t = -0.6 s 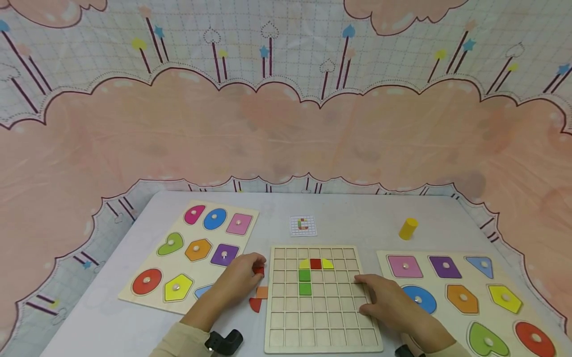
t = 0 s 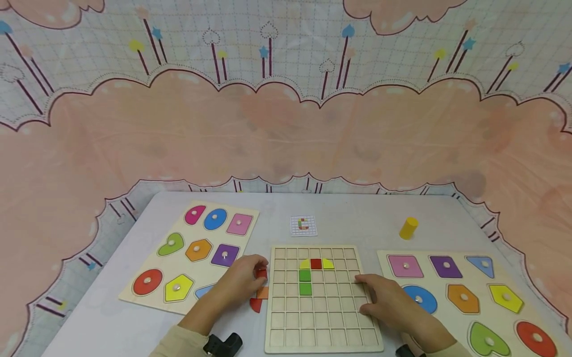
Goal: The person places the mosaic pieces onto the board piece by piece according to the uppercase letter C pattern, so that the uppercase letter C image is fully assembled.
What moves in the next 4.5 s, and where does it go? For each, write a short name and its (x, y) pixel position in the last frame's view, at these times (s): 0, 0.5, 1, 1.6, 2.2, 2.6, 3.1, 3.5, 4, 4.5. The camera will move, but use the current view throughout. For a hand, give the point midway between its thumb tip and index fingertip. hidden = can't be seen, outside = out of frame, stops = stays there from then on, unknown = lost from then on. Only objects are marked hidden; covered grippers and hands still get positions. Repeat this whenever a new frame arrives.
red quarter-circle mosaic piece: (261, 273) (273, 279) (282, 286) (295, 298) (303, 302) stops
left hand: (261, 273) (273, 279) (283, 287) (296, 300) (301, 301) (302, 300) (303, 299) (298, 297) (275, 285) (257, 284)

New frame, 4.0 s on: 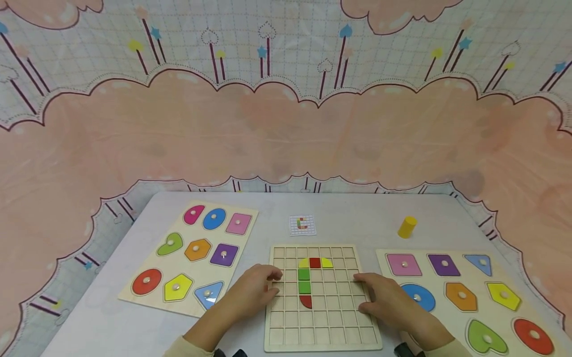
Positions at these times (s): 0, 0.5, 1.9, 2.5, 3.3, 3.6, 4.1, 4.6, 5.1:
orange square mosaic piece: (261, 290) (261, 290) (260, 287) (260, 284) (283, 290) (293, 294) (306, 299) (312, 300) (316, 300)
left hand: (274, 284) (256, 283) (252, 287) (253, 283) (275, 289) (285, 293) (297, 297) (303, 298) (307, 298)

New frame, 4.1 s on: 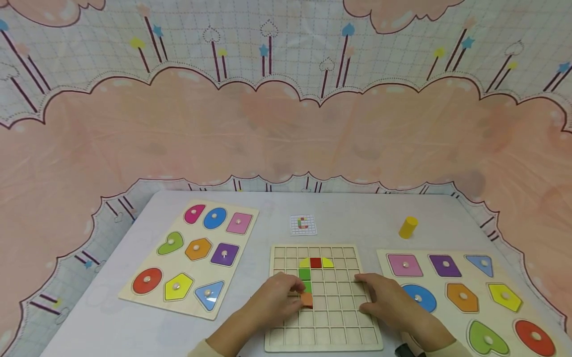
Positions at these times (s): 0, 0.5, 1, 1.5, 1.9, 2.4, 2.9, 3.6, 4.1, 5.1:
orange square mosaic piece: (307, 299) (313, 301) (316, 300) stops
left hand: (298, 297) (304, 298) (308, 298) (308, 300) (309, 300) (310, 301) (310, 300) (281, 292) (255, 296) (253, 303)

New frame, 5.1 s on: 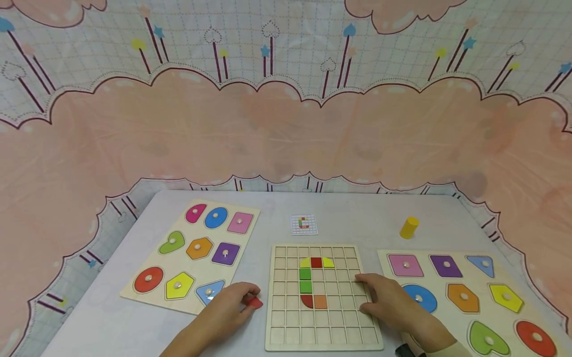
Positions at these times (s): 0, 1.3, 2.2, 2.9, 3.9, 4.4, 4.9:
red quarter-circle mosaic piece: (256, 302) (265, 299) (298, 292) (319, 296) (333, 302) stops
left hand: (253, 302) (262, 300) (295, 292) (312, 296) (328, 302) stops

